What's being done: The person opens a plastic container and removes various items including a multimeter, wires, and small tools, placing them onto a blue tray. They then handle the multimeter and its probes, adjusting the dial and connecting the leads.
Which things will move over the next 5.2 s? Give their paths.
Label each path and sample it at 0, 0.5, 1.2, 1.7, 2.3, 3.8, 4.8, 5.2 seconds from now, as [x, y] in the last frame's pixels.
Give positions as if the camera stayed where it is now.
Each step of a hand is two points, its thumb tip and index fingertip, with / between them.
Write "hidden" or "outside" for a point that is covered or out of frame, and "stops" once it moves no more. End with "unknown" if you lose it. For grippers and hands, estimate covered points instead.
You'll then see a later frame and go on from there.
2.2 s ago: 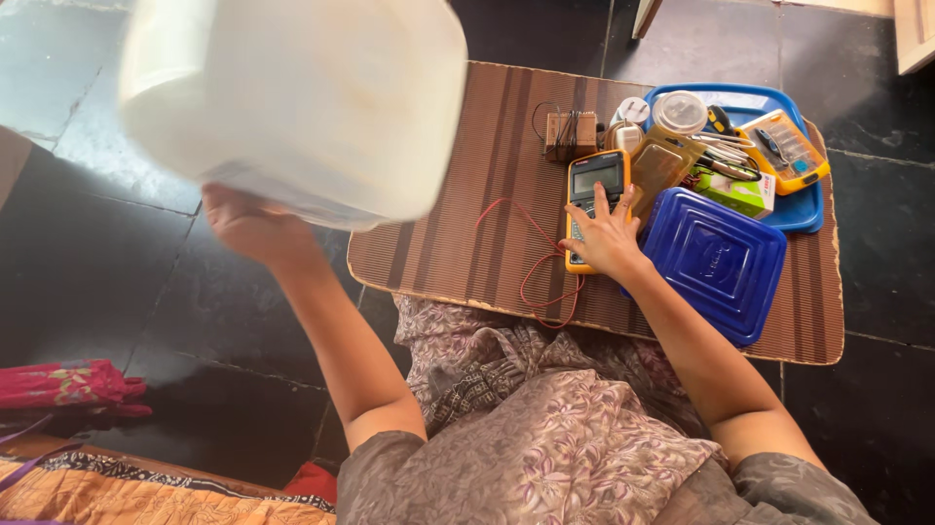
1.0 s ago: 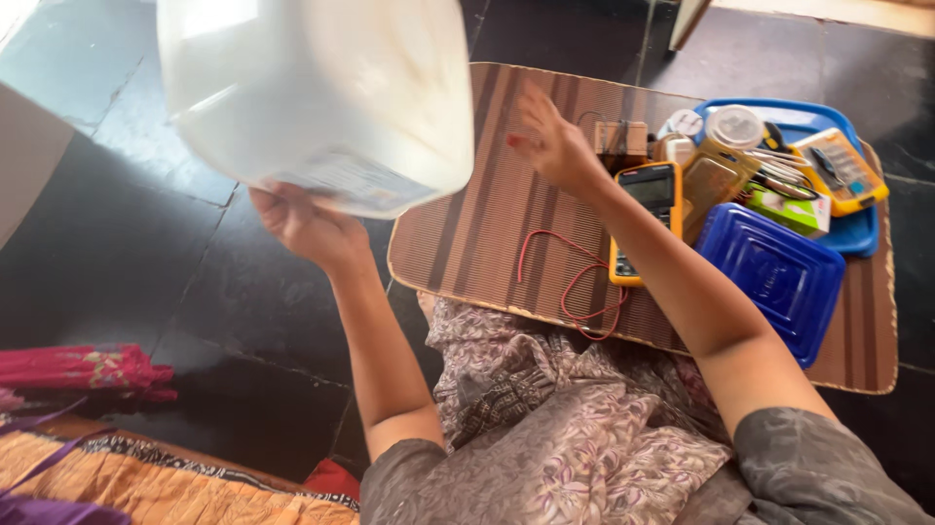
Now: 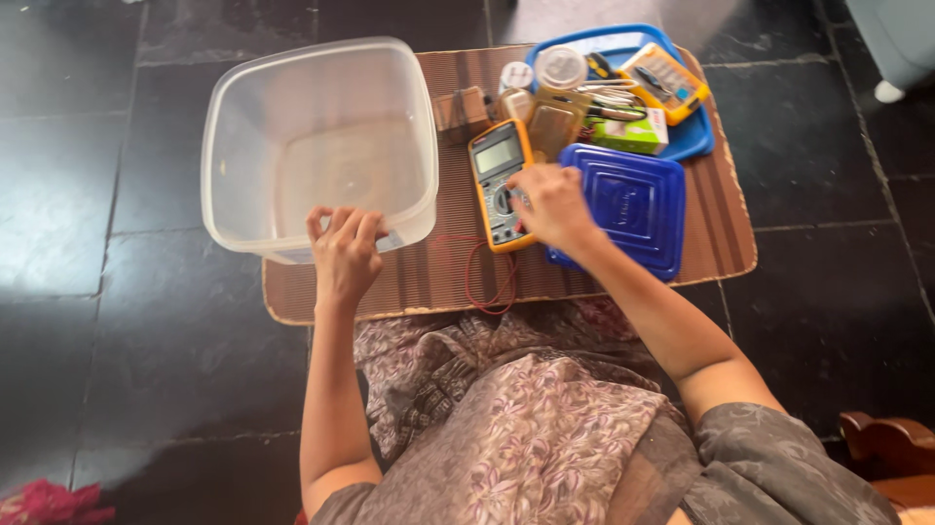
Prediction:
yellow and black multimeter: [504, 185] [504, 185] [508, 189] [503, 186] [507, 132] [549, 166] stops
dark blue lidded box: [621, 210] [621, 210] [621, 210] [631, 218] [592, 214] [547, 202] stops
red test lead wire: [492, 277] [492, 277] [492, 277] [492, 277] [492, 277] [461, 281] [471, 292] [469, 279]
translucent yellow plastic case: [554, 127] [554, 127] [554, 127] [554, 127] [551, 129] [512, 137] stops
left hand: [377, 226]/[379, 221] [511, 263]/[508, 229] [509, 241]/[506, 203] [493, 238]/[489, 208] [506, 204]/[463, 167] [474, 251]/[457, 219] [436, 277]/[437, 270] [420, 284]/[424, 271]
right hand: [517, 201]/[516, 188] [682, 194]/[697, 172] [579, 195]/[583, 172] [675, 206]/[703, 182] [629, 188]/[658, 164] [571, 147]/[586, 118] [598, 157]/[598, 151] [622, 163]/[620, 161]

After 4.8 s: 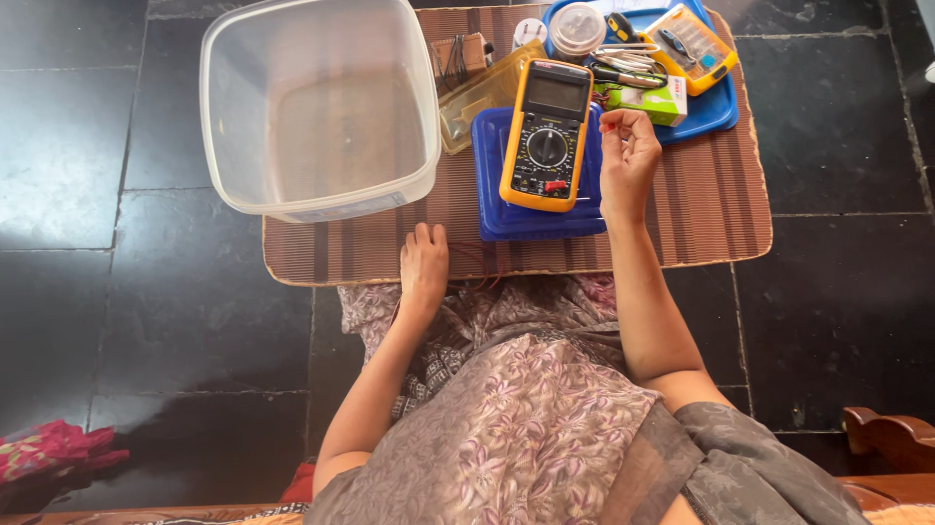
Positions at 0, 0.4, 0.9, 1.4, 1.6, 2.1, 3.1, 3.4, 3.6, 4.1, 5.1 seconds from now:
red test lead wire: [465, 260] [451, 242] [522, 52] [542, 56] [545, 78] [566, 102] [543, 18] [537, 50] [535, 46] [639, 102] [558, 20]
left hand: [434, 245]/[435, 238] [413, 249]/[417, 236] [483, 74]/[488, 73] [507, 79]/[507, 72] [523, 82]/[523, 68] [558, 107]/[560, 93] outside outside outside [583, 97]/[596, 54] [545, 30]/[541, 25]
right hand: [604, 125]/[605, 119] [628, 132]/[627, 129] [555, 185]/[555, 171] [560, 186]/[567, 178] [552, 190]/[558, 168] [559, 183]/[560, 177] [611, 107]/[600, 105] [559, 135]/[540, 143] [605, 131]/[592, 152] [656, 106]/[637, 126] [554, 76]/[558, 58]

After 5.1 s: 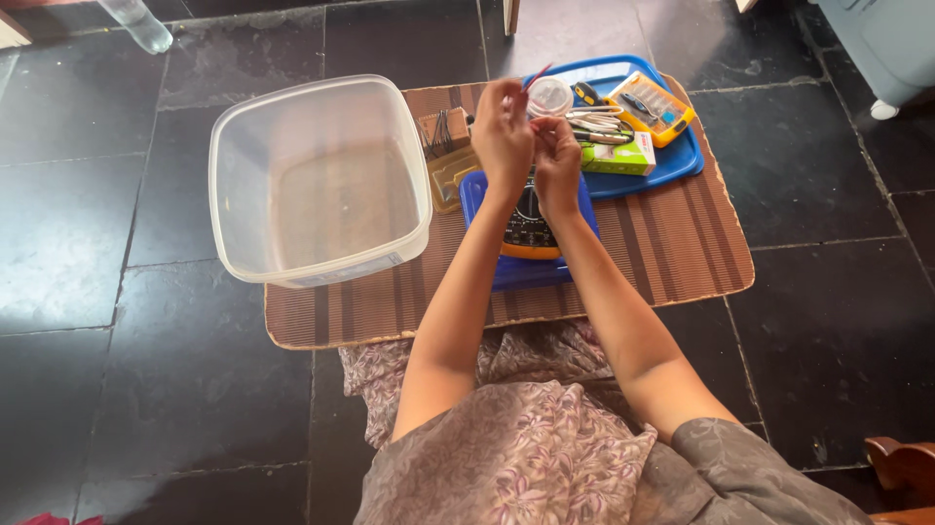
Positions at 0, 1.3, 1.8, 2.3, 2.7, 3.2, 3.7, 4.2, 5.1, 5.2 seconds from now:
red test lead wire: [532, 90] [543, 93] [544, 97] [542, 101] [540, 104] [538, 105] [539, 104] [540, 104] [539, 114] [538, 113]
small red probe plug: hidden hidden [538, 113] [524, 106] [527, 110] [527, 112] [528, 111] [513, 108] [489, 128] [486, 147]
left hand: [521, 97]/[518, 94] [540, 124]/[547, 112] [533, 117]/[532, 91] [525, 113]/[526, 89] [526, 116]/[531, 94] [530, 116]/[537, 98] [529, 115]/[538, 104] [506, 106]/[518, 104] [490, 134]/[492, 128] [482, 147]/[483, 140]
right hand: [533, 135]/[536, 119] [556, 119]/[557, 101] [564, 118]/[562, 104] [541, 122]/[542, 107] [540, 124]/[541, 117] stops

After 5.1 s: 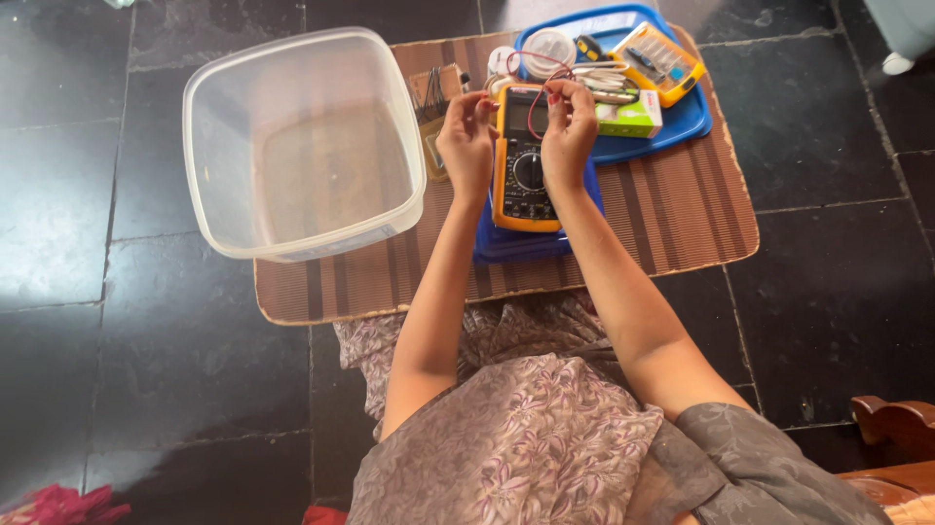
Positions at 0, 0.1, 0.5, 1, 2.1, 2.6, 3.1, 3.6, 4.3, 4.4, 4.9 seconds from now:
red test lead wire: [541, 82] [540, 81] [566, 87] [571, 93] [573, 82] stops
small red probe plug: [489, 99] [486, 120] [529, 159] [561, 189] [569, 206] [557, 205] [557, 194] stops
left hand: [489, 104]/[491, 98] [481, 119]/[482, 111] [519, 177]/[532, 154] [545, 199]/[552, 191] [524, 146]/[536, 118] [533, 131]/[541, 110] [531, 131]/[538, 109] [525, 134]/[530, 112] [520, 139]/[533, 97] [517, 139]/[530, 99] [519, 125]/[492, 95]
right hand: [553, 89]/[547, 88] [549, 92]/[542, 89] [624, 101]/[634, 90] [616, 121]/[622, 114] [565, 204]/[546, 194] [533, 216]/[550, 203] [618, 123]/[616, 121] [604, 266]/[612, 246] [580, 236]/[581, 226] [600, 219]/[601, 209] [524, 178]/[549, 162]

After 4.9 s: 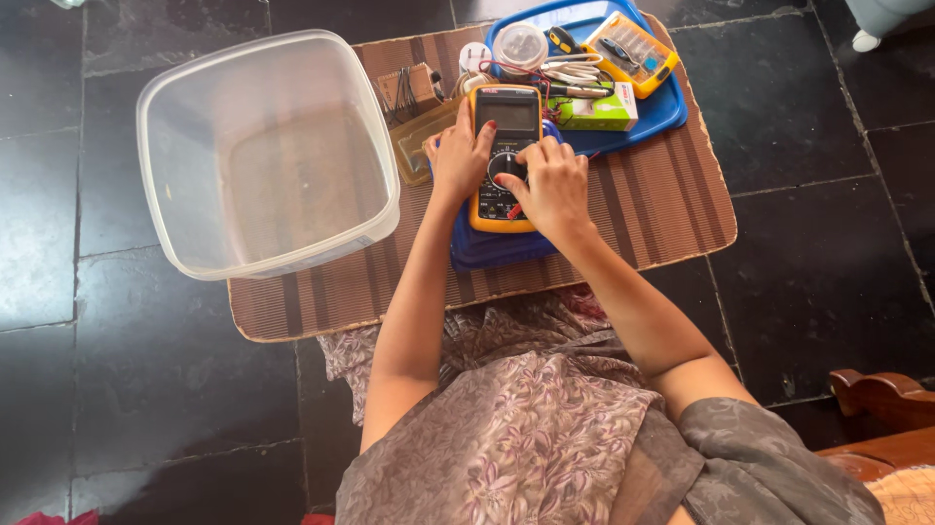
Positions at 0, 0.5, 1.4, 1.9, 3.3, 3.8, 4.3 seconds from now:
yellow and black multimeter: [505, 157] [493, 106] [510, 69] [509, 76] [501, 80] stops
left hand: [492, 124]/[463, 95] [480, 77]/[459, 43] [504, 52]/[502, 39] [511, 74]/[502, 49] [499, 69]/[496, 55] stops
right hand: [499, 179]/[523, 162] [504, 159]/[515, 138] [510, 110]/[526, 91] [514, 111]/[525, 90] [524, 111]/[519, 90] stops

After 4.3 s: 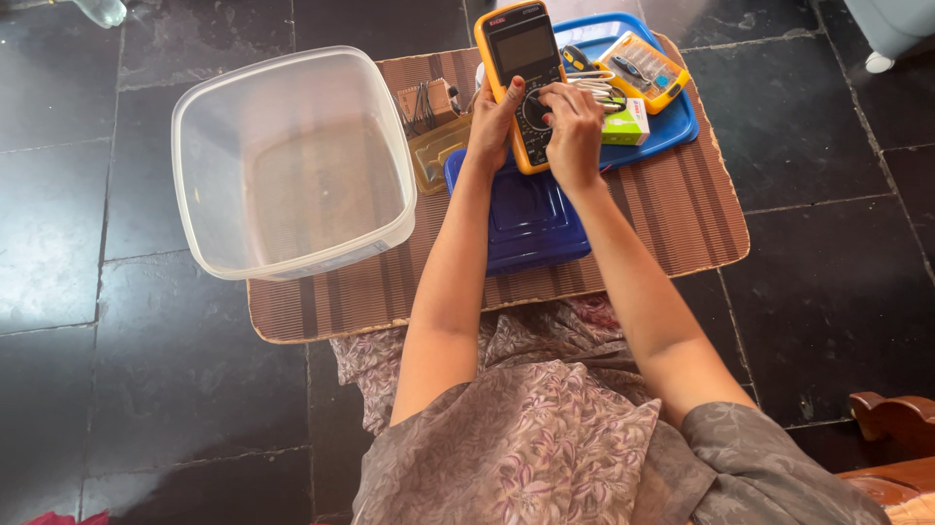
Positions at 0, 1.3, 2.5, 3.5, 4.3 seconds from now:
left hand: [519, 80]/[518, 65] [525, 75]/[522, 59] [528, 72]/[525, 55] [537, 73]/[534, 56] [536, 74]/[530, 56]
right hand: [548, 115]/[542, 99] [537, 94]/[556, 114] [569, 154]/[567, 137] [573, 151]/[580, 130] [566, 141]/[585, 143]

